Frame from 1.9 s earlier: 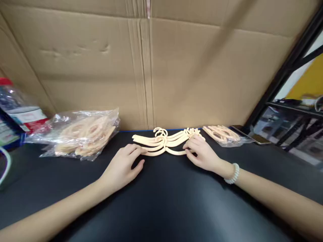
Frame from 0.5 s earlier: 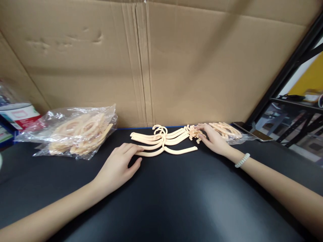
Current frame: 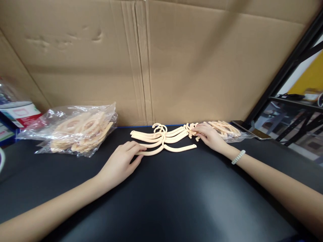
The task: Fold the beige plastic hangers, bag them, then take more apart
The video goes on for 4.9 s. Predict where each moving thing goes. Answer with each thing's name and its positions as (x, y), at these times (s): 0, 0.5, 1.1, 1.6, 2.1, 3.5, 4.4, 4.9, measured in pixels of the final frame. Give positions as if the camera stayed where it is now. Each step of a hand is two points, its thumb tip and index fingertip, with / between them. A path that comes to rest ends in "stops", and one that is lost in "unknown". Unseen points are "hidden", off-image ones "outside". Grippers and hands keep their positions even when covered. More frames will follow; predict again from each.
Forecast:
beige plastic hanger body: (163, 146) (163, 140) (159, 137) (158, 136) (157, 136) (159, 138) (151, 131) (158, 163)
beige hooked hanger end piece: hidden (206, 124) (192, 124) (199, 135) (197, 135) (197, 132) (200, 134) (205, 154)
left hand: (142, 154)/(147, 152) (139, 152)/(149, 148) (138, 149)/(145, 147) (137, 148)/(143, 148) (136, 148)/(143, 148) (137, 150)/(143, 149) (136, 146)/(140, 149) (136, 171)/(131, 178)
right hand: (197, 133)/(190, 132) (207, 123)/(202, 118) (196, 132)/(195, 129) (193, 135)/(193, 137) (193, 138)/(193, 140) (190, 140)/(195, 141) (197, 133)/(196, 133) (206, 152)/(206, 150)

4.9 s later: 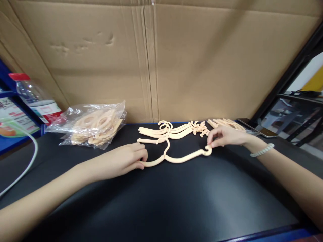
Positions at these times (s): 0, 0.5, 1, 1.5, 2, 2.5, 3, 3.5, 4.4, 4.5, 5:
left hand: (145, 161)/(141, 167) (148, 161)/(150, 160) (148, 162)/(145, 166) (143, 160)/(145, 155) (144, 149)/(142, 151) (146, 147)/(143, 149) (146, 147)/(142, 150) (146, 147)/(143, 150) (145, 146)/(143, 148) (142, 141)/(141, 142) (143, 141)/(147, 135)
right hand: (210, 146)/(210, 145) (201, 160)/(199, 155) (201, 158)/(202, 159) (198, 146)/(203, 152) (203, 140)/(202, 143) (200, 138)/(201, 142) (201, 134)/(200, 139) (202, 133)/(202, 138) (202, 134)/(202, 139) (202, 134)/(201, 136) (210, 129)/(205, 129)

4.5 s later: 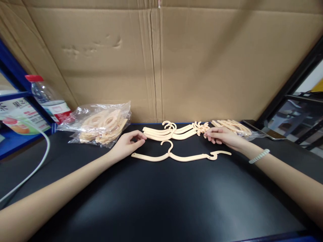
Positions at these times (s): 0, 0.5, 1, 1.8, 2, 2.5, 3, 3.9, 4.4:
beige plastic hanger body: (172, 135) (172, 135) (172, 135) (171, 125) (172, 125) (171, 128) (170, 128) (171, 133) (173, 133)
beige hooked hanger end piece: hidden hidden hidden (215, 122) (216, 122) (204, 124) (211, 128) (207, 130) (209, 128)
left hand: (147, 141)/(146, 141) (147, 140)/(151, 135) (147, 139)/(149, 136) (147, 136)/(143, 134) (147, 138)/(144, 134) (147, 140)/(146, 133) (147, 141)/(145, 135) (148, 142)/(145, 138) (147, 142)/(145, 139)
right hand: (206, 134)/(205, 136) (214, 130)/(210, 130) (210, 128)/(205, 129) (218, 121)/(214, 122) (222, 117)/(218, 118) (208, 126)/(208, 126) (205, 131)/(208, 133) (203, 135)/(207, 136) (203, 137)/(207, 138)

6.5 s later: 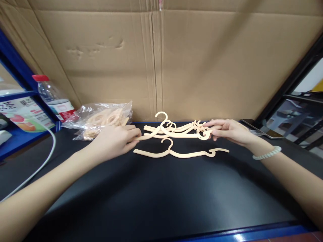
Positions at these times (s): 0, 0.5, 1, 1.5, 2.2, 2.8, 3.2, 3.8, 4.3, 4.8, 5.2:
beige plastic hanger body: (161, 128) (169, 159) (169, 160) (171, 155) (170, 153) stops
beige hooked hanger end piece: (216, 151) (216, 151) (212, 150) (209, 149) (208, 147) stops
beige hooked hanger end piece: (206, 132) (218, 156) (213, 157) (212, 153) (210, 150) (208, 150) (214, 150) stops
left hand: (139, 139)/(138, 141) (140, 157)/(140, 158) (147, 164)/(155, 157) unknown
right hand: (211, 133)/(204, 130) (218, 151)/(214, 149) (205, 172)/(195, 156) (202, 158)/(200, 155) (201, 156)/(200, 153) (198, 155)/(197, 152) (201, 139)/(199, 137) (213, 156)/(203, 145) (211, 147)/(205, 143) (209, 158)/(200, 145) (207, 158)/(210, 156)

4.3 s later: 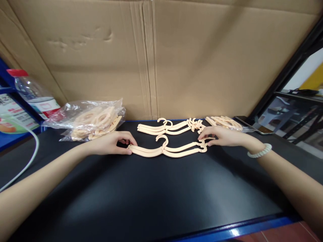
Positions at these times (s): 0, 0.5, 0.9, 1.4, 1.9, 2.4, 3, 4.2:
left hand: (133, 152)/(136, 149) (133, 152)/(136, 149) (132, 152)/(136, 149) (133, 152)/(136, 149) (132, 152)/(136, 150) (132, 152)/(137, 147) (135, 133)/(139, 129) (140, 134)/(142, 133)
right hand: (205, 145)/(200, 141) (203, 156)/(195, 143) (201, 155)/(204, 154) (203, 151)/(202, 147) (204, 148)/(199, 146) (202, 148)/(198, 144) (202, 129)/(199, 131) (199, 127)/(194, 125)

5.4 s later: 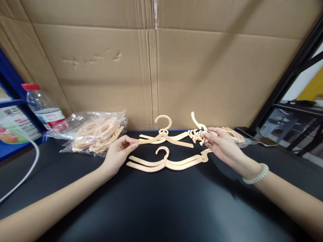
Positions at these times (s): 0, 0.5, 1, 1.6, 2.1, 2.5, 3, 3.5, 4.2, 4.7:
beige plastic hanger body: (164, 136) (163, 135) (164, 139) (166, 140) (167, 142) (166, 141) (166, 137) (166, 131) (170, 155) (169, 170)
beige hooked hanger end piece: (199, 125) (206, 130) (204, 138) (203, 138) (203, 138) (206, 137) (209, 136) (210, 131) (219, 142) (213, 160)
left hand: (141, 143)/(135, 145) (141, 144)/(134, 145) (141, 146)/(135, 146) (141, 146)/(135, 147) (142, 147)/(135, 148) (142, 147)/(136, 148) (142, 147)/(137, 148) (142, 146)/(145, 143) (137, 162)/(133, 167) (138, 171)/(132, 174)
right hand: (205, 132)/(204, 130) (199, 138)/(199, 139) (196, 146)/(200, 148) (196, 146)/(200, 148) (197, 147)/(200, 147) (196, 149)/(202, 145) (196, 147)/(204, 146) (200, 138)/(197, 136) (218, 142)/(214, 141) (215, 161)/(214, 158)

